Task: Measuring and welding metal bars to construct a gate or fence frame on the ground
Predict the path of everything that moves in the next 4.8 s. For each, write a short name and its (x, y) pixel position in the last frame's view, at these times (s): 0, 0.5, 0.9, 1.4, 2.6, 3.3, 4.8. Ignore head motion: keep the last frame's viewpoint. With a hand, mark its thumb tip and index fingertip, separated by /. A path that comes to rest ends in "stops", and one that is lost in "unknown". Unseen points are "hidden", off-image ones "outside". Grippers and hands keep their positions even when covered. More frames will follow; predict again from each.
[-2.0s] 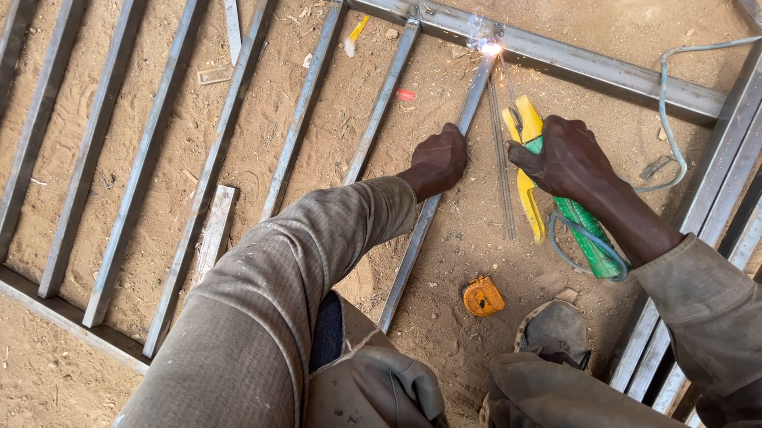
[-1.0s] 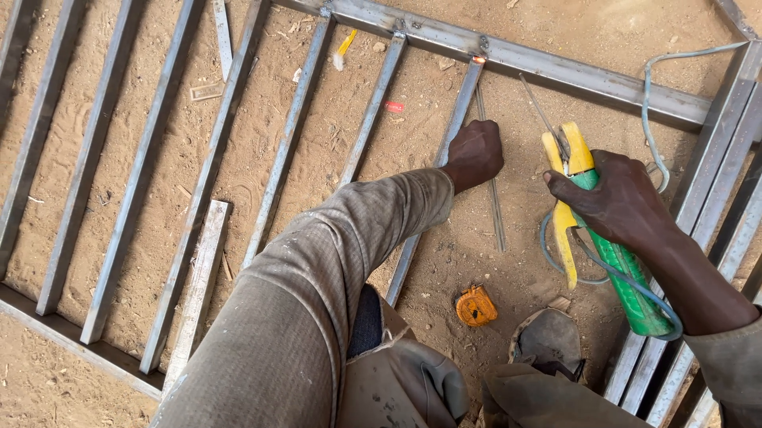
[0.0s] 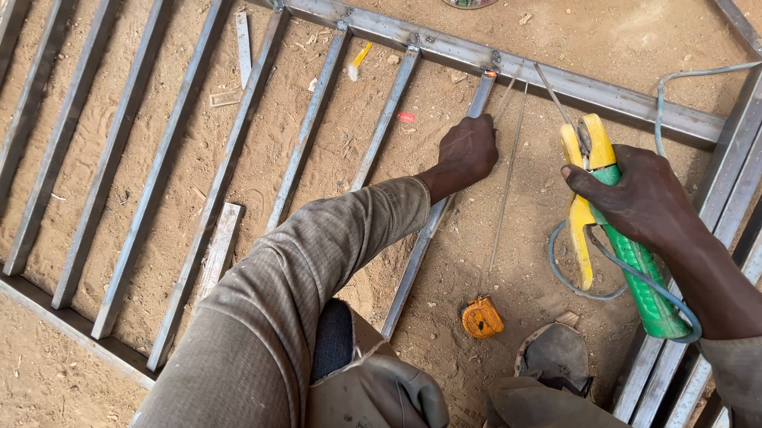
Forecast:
yellow and green electrode holder: (619, 224) (606, 222) (575, 212) (555, 198) (543, 202) stops
thin grey welding rod: (476, 149) (397, 115) (397, 106) (397, 97) (390, 74) (392, 72) (395, 64)
left hand: (488, 134)/(484, 133) (421, 104)/(433, 95) (419, 102)/(433, 95) (428, 90)/(426, 95) (425, 64)/(423, 63) (425, 71)/(425, 62) (436, 56)/(436, 58)
right hand: (566, 170)/(602, 197) (555, 172)/(584, 194) (530, 166)/(558, 188) (509, 148)/(541, 174) (503, 152)/(530, 176) stops

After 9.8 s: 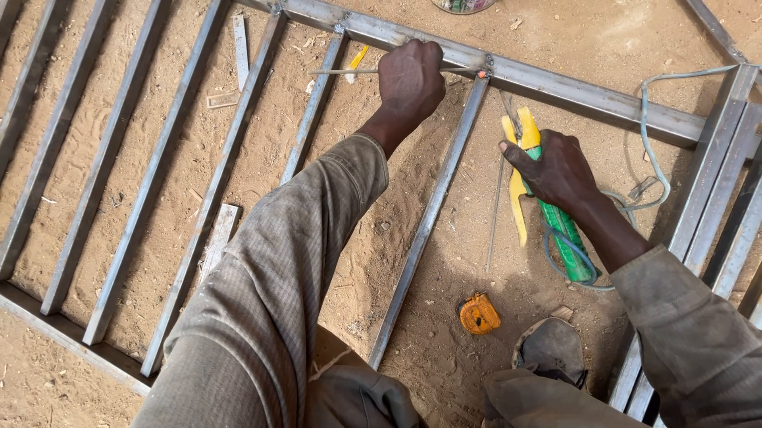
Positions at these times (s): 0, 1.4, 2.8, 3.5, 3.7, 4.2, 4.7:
left hand: (429, 65)/(430, 70) (438, 66)/(439, 75) (442, 56)/(442, 78) (435, 66)/(440, 73) (438, 62)/(439, 79) stops
right hand: (503, 146)/(534, 167) (491, 158)/(527, 173) (533, 140)/(540, 165) (512, 137)/(541, 163) stops

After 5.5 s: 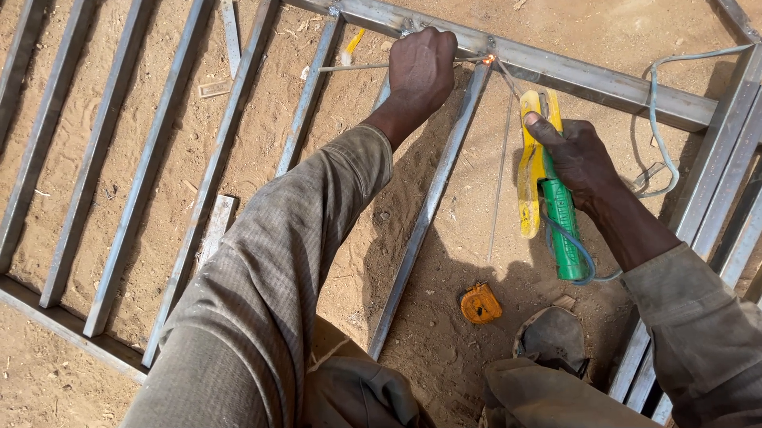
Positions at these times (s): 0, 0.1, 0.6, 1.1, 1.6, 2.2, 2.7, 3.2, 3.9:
thin grey welding rod: (401, 64) (402, 63) (403, 68) (403, 71) (404, 72) (403, 75) (402, 75) (388, 77) (379, 76)
left hand: (438, 50)/(440, 53) (439, 51)/(441, 52) (445, 49)/(443, 57) (442, 47)/(442, 66) (441, 51)/(440, 60) (437, 55)/(440, 68) (432, 64)/(433, 69) (421, 63)/(421, 61) (411, 63)/(409, 64)
right hand: (526, 118)/(543, 149) (524, 117)/(546, 147) (526, 112)/(543, 143) (530, 110)/(541, 144) (532, 110)/(539, 142) (533, 110)/(541, 143) (528, 114)/(555, 147) (520, 115)/(546, 147) (510, 115)/(538, 146)

